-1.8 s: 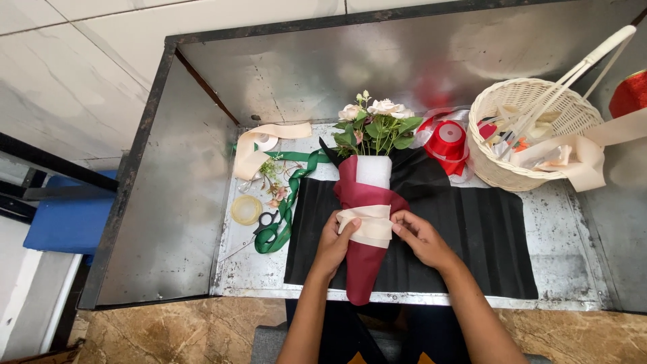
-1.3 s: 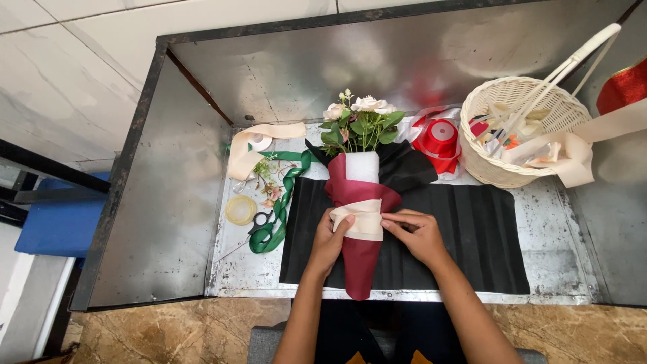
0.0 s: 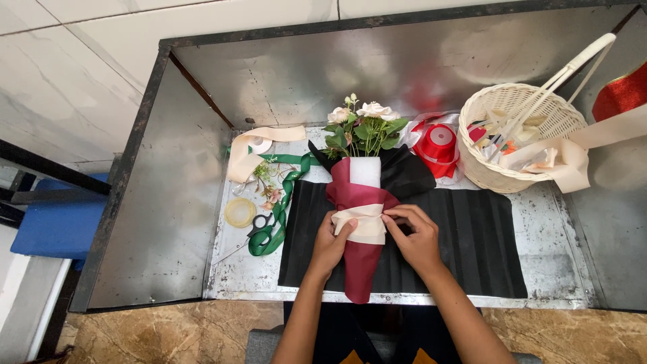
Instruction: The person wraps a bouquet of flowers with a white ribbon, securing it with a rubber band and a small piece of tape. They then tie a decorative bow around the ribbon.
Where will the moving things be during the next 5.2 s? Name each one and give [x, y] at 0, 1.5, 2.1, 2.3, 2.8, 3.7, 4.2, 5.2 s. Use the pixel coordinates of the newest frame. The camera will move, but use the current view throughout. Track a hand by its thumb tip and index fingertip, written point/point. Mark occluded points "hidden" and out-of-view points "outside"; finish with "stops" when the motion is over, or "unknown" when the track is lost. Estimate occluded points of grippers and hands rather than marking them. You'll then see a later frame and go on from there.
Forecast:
flower bouquet wrapped in maroon and black paper: [362, 188] [363, 188] [365, 186] [373, 188] [373, 189] [373, 183] stops
cream ribbon band: [362, 223] [360, 225] [366, 222] [377, 224] [375, 224] [385, 213] [392, 212] [392, 215]
left hand: [354, 220]/[350, 216] [352, 219]/[350, 214] [359, 216]/[351, 215] [371, 221]/[356, 222] [350, 224]/[352, 219] [358, 214]/[349, 204] [366, 224]/[366, 216] [375, 221]/[377, 216]
right hand: [386, 216]/[385, 211] [387, 221]/[383, 226] [395, 214]/[393, 211] [405, 218]/[405, 216] [372, 238]/[384, 237] [387, 210]/[385, 224] [406, 206]/[393, 227] [407, 203]/[391, 220]

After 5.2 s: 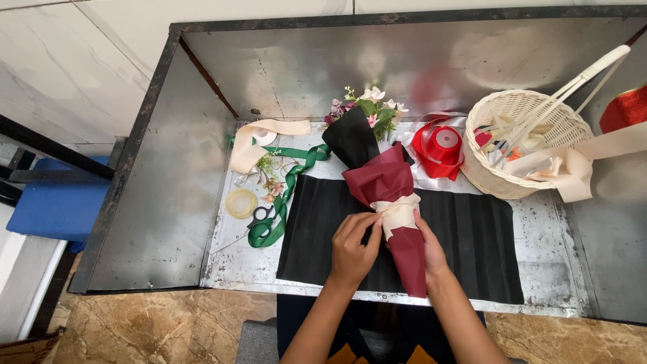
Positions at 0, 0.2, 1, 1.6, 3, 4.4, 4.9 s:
flower bouquet wrapped in maroon and black paper: [382, 180] [381, 180] [380, 179] [379, 181] [369, 183] [363, 178] [365, 178]
cream ribbon band: [396, 213] [395, 215] [395, 214] [393, 217] [376, 216] [367, 211] [369, 214]
left hand: [380, 218]/[382, 213] [372, 216]/[374, 213] [377, 217]/[376, 214] [371, 218]/[369, 220] [341, 217]/[339, 213] [356, 218]/[359, 211] [358, 200]/[359, 196]
right hand: [411, 202]/[394, 218] [409, 204]/[393, 219] [406, 206]/[388, 215] [403, 207]/[384, 213] [381, 219]/[383, 216] [388, 205]/[383, 196] [384, 202]/[383, 198]

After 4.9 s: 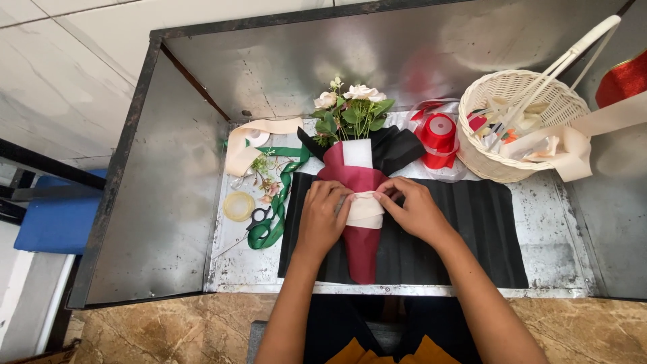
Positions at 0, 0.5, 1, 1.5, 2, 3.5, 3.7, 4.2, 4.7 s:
cream ribbon band: [364, 209] [362, 212] [359, 211] [356, 213] [351, 214] [352, 214] [356, 211] [367, 205] [368, 209]
left hand: [352, 196]/[352, 192] [347, 205]/[353, 203] [340, 207]/[345, 207] [341, 206]/[341, 208] [335, 203]/[338, 199] [335, 223]/[333, 217] [340, 228]/[341, 217] [349, 219]/[351, 213] [347, 203]/[348, 193]
right hand: [378, 196]/[377, 192] [380, 206]/[373, 203] [375, 215]/[375, 209] [372, 217]/[370, 212] [355, 199]/[353, 194] [367, 233]/[370, 219] [371, 227]/[371, 219] [383, 218]/[383, 214] [387, 207]/[385, 188]

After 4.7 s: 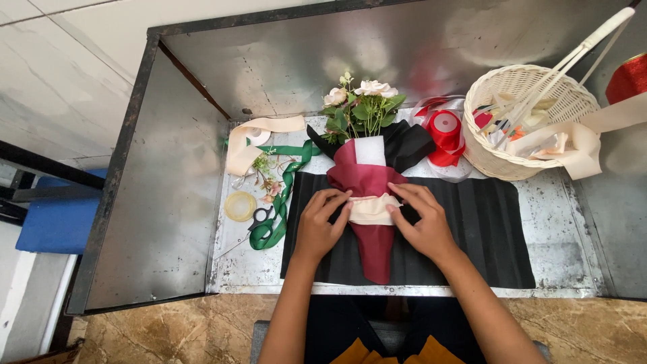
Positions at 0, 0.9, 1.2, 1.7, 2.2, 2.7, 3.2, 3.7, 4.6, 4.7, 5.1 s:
left hand: [350, 203]/[351, 193] [356, 208]/[357, 205] [355, 213]/[356, 209] [348, 214]/[349, 209] [351, 211]/[349, 201] [355, 214]/[354, 209] [358, 217]/[357, 210] [356, 217]/[358, 212] stops
right hand: [390, 206]/[389, 187] [375, 202]/[378, 208] [375, 205]/[379, 212] [380, 217]/[380, 214] [385, 204]/[381, 194] [380, 206]/[383, 211] [384, 221]/[382, 217] [383, 220]/[380, 213] [383, 218]/[383, 206] [383, 219]/[384, 210] [383, 218]/[385, 215]

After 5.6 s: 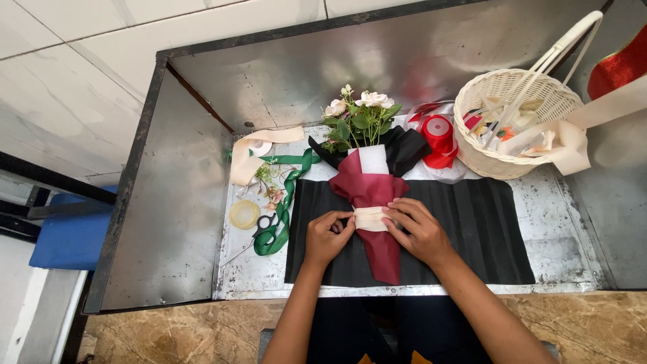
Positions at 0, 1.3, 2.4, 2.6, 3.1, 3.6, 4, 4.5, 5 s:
cream ribbon band: [370, 218] [370, 220] [368, 219] [369, 218] [372, 218] [378, 218] [390, 216] stops
left hand: [352, 220]/[353, 215] [352, 219]/[353, 213] [350, 221]/[351, 217] [351, 221]/[351, 215] [352, 218]/[353, 214] [369, 218]/[372, 212] [381, 212]/[385, 206] [387, 210]/[388, 205] [386, 216]/[391, 212]
right hand: [383, 219]/[383, 211] [383, 221]/[383, 217] [381, 218]/[382, 212] [381, 218]/[382, 212] [382, 218]/[384, 209] [384, 218]/[386, 212] [388, 217]/[396, 208] stops

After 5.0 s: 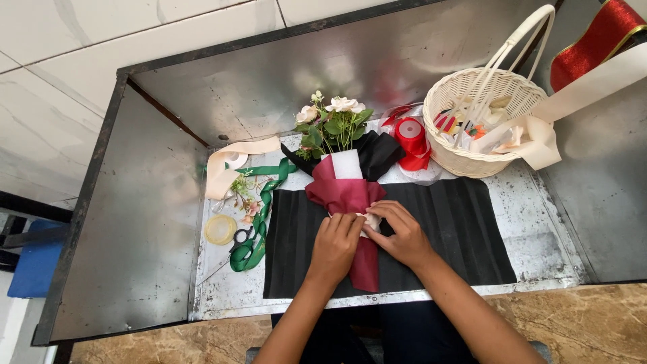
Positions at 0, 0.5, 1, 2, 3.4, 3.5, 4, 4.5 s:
cream ribbon band: [364, 223] [350, 223] [339, 227] [338, 228] [348, 223] stops
small piece of clear tape: hidden hidden hidden hidden hidden hidden [226, 195] [336, 207]
left hand: [358, 223]/[364, 219] [327, 225]/[328, 220] [324, 229]/[324, 224] [328, 230]/[328, 225] [228, 202]/[224, 198] [225, 201]/[218, 194] [215, 196]/[217, 192] [330, 218]/[331, 202]
right hand: [362, 224]/[366, 210] [370, 212]/[367, 206] [358, 214]/[355, 210] [356, 219]/[353, 212] [379, 212]/[377, 204] [380, 213]/[378, 205] [382, 211]/[379, 203] [384, 199]/[377, 191]

